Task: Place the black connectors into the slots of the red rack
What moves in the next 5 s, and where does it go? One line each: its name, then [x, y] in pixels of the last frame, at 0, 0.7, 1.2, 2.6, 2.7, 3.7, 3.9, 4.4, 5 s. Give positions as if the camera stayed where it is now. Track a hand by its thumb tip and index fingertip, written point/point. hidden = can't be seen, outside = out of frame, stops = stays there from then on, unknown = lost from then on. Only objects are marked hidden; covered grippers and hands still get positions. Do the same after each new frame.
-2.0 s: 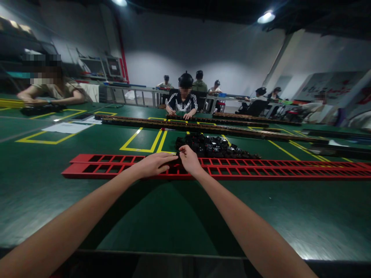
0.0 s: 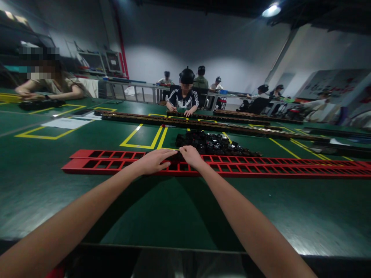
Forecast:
right hand: [181, 148]/[181, 156] [184, 148]/[181, 148] [177, 157]/[177, 157] [181, 161]/[181, 156] [180, 160]/[180, 155] [189, 151]/[189, 151] [188, 150]/[187, 152] [190, 151]/[187, 143] [188, 153]/[182, 143]

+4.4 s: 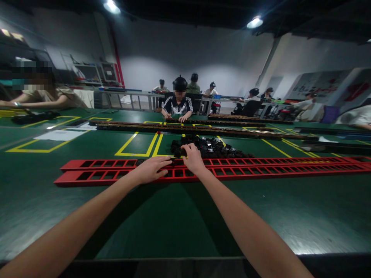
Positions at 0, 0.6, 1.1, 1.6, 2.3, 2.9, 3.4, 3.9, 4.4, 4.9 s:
black connector: [184, 152] [179, 154] [179, 159] [178, 156] [176, 161] [176, 161] hidden hidden hidden hidden
left hand: [167, 171]/[173, 163] [167, 171]/[172, 163] [167, 171]/[173, 163] [167, 171]/[172, 163] [167, 171]/[172, 163] [167, 170]/[173, 162] [178, 166]/[179, 163] [180, 170]/[182, 163] [180, 168]/[179, 160] [181, 170]/[183, 162]
right hand: [185, 156]/[181, 149] [182, 158]/[177, 148] [180, 164]/[175, 157] [183, 158]/[177, 152] [181, 159]/[178, 164] [187, 170]/[179, 165] [187, 169]/[178, 165] [195, 160]/[189, 159] [195, 159]/[193, 152] [191, 162]/[188, 153]

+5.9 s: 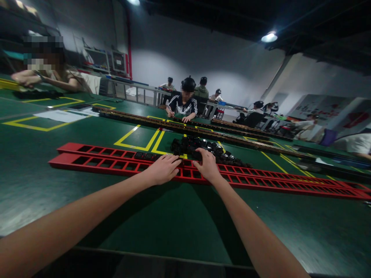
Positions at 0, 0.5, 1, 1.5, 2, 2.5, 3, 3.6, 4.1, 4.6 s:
black connector: [198, 156] [196, 155] [197, 158] [192, 157] [191, 158] [191, 161] [190, 160] [189, 161] [187, 161] [186, 162]
right hand: [194, 159]/[195, 150] [197, 159]/[193, 151] [195, 161]/[193, 152] [194, 159]/[189, 154] [194, 160]/[189, 154] [194, 158]/[190, 158] [191, 165]/[188, 155] [191, 165]/[187, 156] [189, 164]/[187, 160] [190, 164]/[186, 164]

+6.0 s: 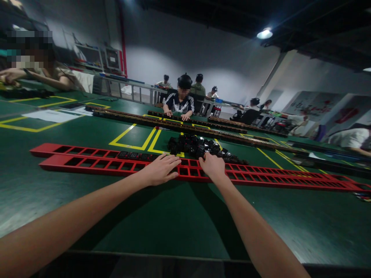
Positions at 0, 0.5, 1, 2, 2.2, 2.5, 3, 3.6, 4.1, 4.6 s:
black connector: hidden hidden hidden [201, 157] [200, 156] [200, 156] [201, 157] [200, 157] [198, 156] [193, 157]
right hand: [201, 157]/[205, 159] [207, 157]/[210, 155] [205, 157]/[209, 156] [202, 161]/[198, 154] [199, 161]/[199, 158] [196, 160]/[200, 155] [197, 156]/[197, 157] [199, 160]/[196, 153] [195, 161]/[194, 150] [191, 164]/[191, 152]

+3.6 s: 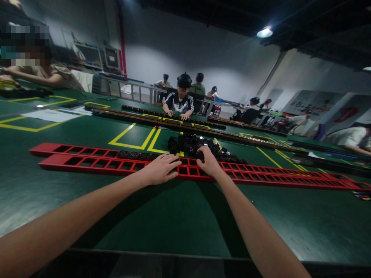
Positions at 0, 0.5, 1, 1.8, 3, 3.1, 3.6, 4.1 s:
black connector: [200, 156] [197, 156] [193, 157] [189, 158] [186, 160] [186, 160] [186, 160] [184, 162]
right hand: [199, 159]/[196, 152] [195, 160]/[194, 149] [191, 163]/[191, 151] [189, 164]/[188, 152] [190, 162]/[185, 156] [190, 163]/[185, 157] [196, 156]/[190, 154] [188, 163]/[182, 162]

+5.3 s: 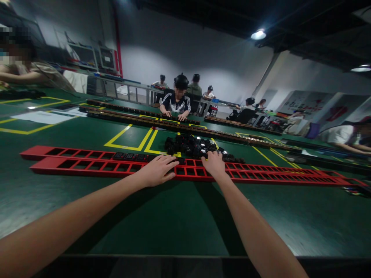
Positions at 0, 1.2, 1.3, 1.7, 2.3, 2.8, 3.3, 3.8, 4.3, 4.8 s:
long red slotted rack: [199, 163] [189, 163] stops
black connector: hidden hidden hidden hidden hidden [193, 154] [191, 154] [188, 156] [187, 158] [185, 158]
right hand: [203, 156]/[206, 155] [192, 160]/[195, 155] [192, 160]/[194, 151] [190, 160]/[190, 157] [190, 159]/[188, 156] [193, 159]/[189, 151] [190, 156]/[189, 149] [187, 162]/[187, 149] [184, 162]/[183, 151] [187, 162]/[181, 155]

